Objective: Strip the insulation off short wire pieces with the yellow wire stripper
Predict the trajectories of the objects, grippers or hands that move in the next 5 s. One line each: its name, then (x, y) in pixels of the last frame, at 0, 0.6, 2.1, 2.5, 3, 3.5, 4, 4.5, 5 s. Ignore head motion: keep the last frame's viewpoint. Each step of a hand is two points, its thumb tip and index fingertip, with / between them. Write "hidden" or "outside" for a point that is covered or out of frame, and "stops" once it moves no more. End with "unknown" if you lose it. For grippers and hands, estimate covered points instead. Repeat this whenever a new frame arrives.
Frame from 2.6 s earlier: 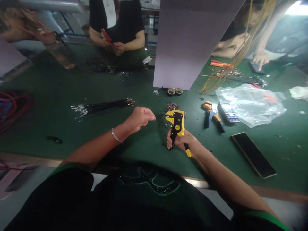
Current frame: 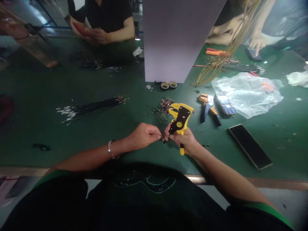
yellow and black wire stripper: (181, 121) (175, 123) (174, 128) (173, 127) (173, 128) (173, 129) (170, 129) (168, 130) (167, 127)
short black wire piece: (162, 136) (156, 123) (154, 119) (156, 120) (155, 120) (155, 120) (154, 119) (152, 119) (151, 119)
left hand: (160, 136)/(161, 140) (152, 124)/(153, 128) (151, 120)/(153, 119) (153, 121)/(154, 121) (153, 121)/(155, 122) (152, 121)/(154, 122) (151, 120)/(153, 121) (149, 120)/(151, 122) (149, 119)/(150, 121)
right hand: (170, 138)/(170, 131) (169, 141)/(166, 134) (173, 149)/(166, 142) (173, 150)/(165, 142) (171, 148)/(165, 143) (168, 147)/(168, 145) (166, 148)/(167, 144) (165, 147)/(166, 144) (166, 146)/(166, 141)

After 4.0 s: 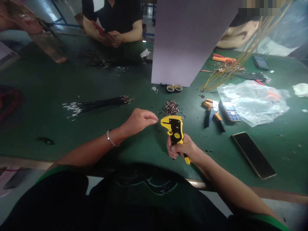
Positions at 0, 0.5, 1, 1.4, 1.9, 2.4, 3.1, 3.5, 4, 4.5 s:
yellow and black wire stripper: (176, 132) (173, 132) (173, 129) (175, 129) (173, 128) (174, 127) (181, 123) (177, 125) (177, 125) (185, 122)
short black wire piece: (159, 121) (157, 121) (156, 120) (158, 121) (157, 121) (157, 121) (153, 118) (154, 118) (157, 119) (167, 135)
left hand: (157, 121)/(158, 122) (155, 121)/(156, 123) (154, 120)/(155, 122) (154, 121)/(156, 124) (154, 121)/(155, 125) (153, 121)/(155, 124) (152, 117)/(150, 119) (152, 118)/(151, 120) (153, 120)/(155, 125) (163, 138)/(161, 142)
right hand: (171, 151)/(172, 147) (169, 149)/(170, 146) (171, 148)/(171, 144) (171, 148)/(171, 144) (171, 147)/(171, 142) (172, 147)/(170, 141) (178, 142)/(174, 135) (179, 143)/(171, 138) (177, 142)/(170, 137) (176, 139)/(174, 133)

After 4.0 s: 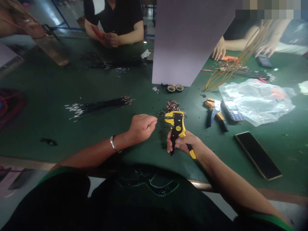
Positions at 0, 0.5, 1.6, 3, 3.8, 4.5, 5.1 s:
yellow and black wire stripper: (178, 125) (186, 122) (190, 122) (183, 126) (180, 130) stops
short black wire piece: (158, 119) (168, 135) (170, 138) (164, 126) (161, 122) stops
left hand: (153, 121)/(155, 125) (164, 138)/(162, 142) (167, 138)/(169, 142) (162, 127)/(161, 128) (159, 122)/(158, 123) stops
right hand: (178, 142)/(171, 137) (177, 139)/(175, 133) (178, 140)/(178, 133) (175, 145)/(173, 137) (178, 152)/(171, 145) (176, 152)/(172, 146) (173, 150)/(173, 147)

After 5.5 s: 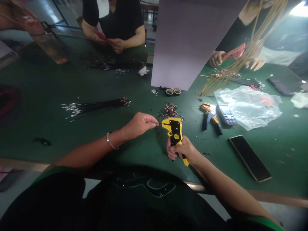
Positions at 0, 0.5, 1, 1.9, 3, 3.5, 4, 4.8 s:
yellow and black wire stripper: (175, 133) (173, 133) (173, 133) (173, 132) (173, 132) (173, 132) (189, 123) (164, 136)
short black wire piece: (160, 124) (159, 125) (160, 126) (160, 126) (160, 127) (161, 128) (154, 115) (153, 116)
left hand: (156, 125)/(159, 126) (155, 126)/(158, 128) (156, 127)/(158, 131) (155, 127)/(157, 130) (156, 129)/(158, 133) (157, 129)/(158, 133) (150, 115)/(151, 117) (150, 116)/(152, 118)
right hand: (170, 150)/(171, 147) (169, 149)/(169, 146) (168, 149)/(169, 145) (169, 148)/(169, 144) (171, 148)/(170, 144) (171, 147)/(171, 143) (183, 138)/(184, 132) (169, 143)/(169, 136)

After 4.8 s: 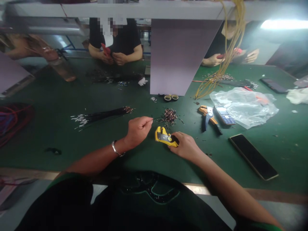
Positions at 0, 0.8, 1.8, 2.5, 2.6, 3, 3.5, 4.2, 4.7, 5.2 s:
yellow and black wire stripper: (167, 139) (168, 144) (168, 144) (168, 144) (168, 144) (168, 144) (164, 143) (177, 132) (180, 130) (176, 132)
short black wire piece: (154, 120) (163, 132) (170, 137) (170, 138) (170, 138) (165, 135) (158, 125) (155, 120) (158, 122) (160, 126)
left hand: (151, 121)/(153, 122) (158, 134)/(164, 132) (162, 138)/(167, 138) (166, 139)/(168, 145) (165, 141)/(168, 146) (162, 136)/(164, 138) (157, 127)/(158, 129) (152, 121)/(154, 124) (153, 124)/(157, 125) (155, 127)/(159, 129)
right hand: (171, 145)/(171, 139) (173, 140)/(171, 137) (176, 139)/(175, 139) (174, 138)/(174, 138) (173, 138)/(173, 138) (175, 139)/(174, 136) (172, 148)/(169, 139) (181, 145)/(175, 134) (181, 149)/(173, 137) (175, 149)/(167, 140)

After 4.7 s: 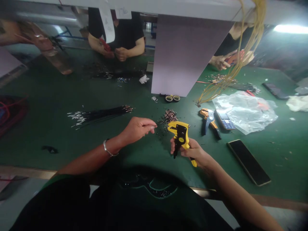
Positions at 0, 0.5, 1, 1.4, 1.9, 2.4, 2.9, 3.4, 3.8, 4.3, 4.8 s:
yellow and black wire stripper: (181, 136) (177, 138) (177, 139) (176, 139) (177, 140) (176, 140) (183, 132) (175, 133) (171, 135) (166, 139) (166, 144)
short black wire piece: (158, 126) (161, 130) (162, 132) (162, 132) (161, 133) (161, 133) (160, 130) (164, 135) (163, 135) hidden hidden
left hand: (153, 127)/(157, 128) (156, 131)/(160, 132) (156, 133)/(160, 134) (156, 133)/(161, 134) (156, 133)/(160, 136) (157, 134)/(158, 138) (156, 130)/(158, 133) (162, 138)/(164, 137) (161, 137)/(164, 138) (162, 141)/(166, 142) (167, 148)/(163, 148)
right hand: (181, 155)/(173, 142) (175, 155)/(167, 145) (173, 155)/(167, 147) (172, 153)/(167, 149) (173, 155)/(167, 150) (172, 155)/(168, 151) (174, 147)/(172, 137) (169, 151)/(167, 137) (166, 152)/(164, 140) (169, 151)/(166, 137) (171, 151)/(169, 136)

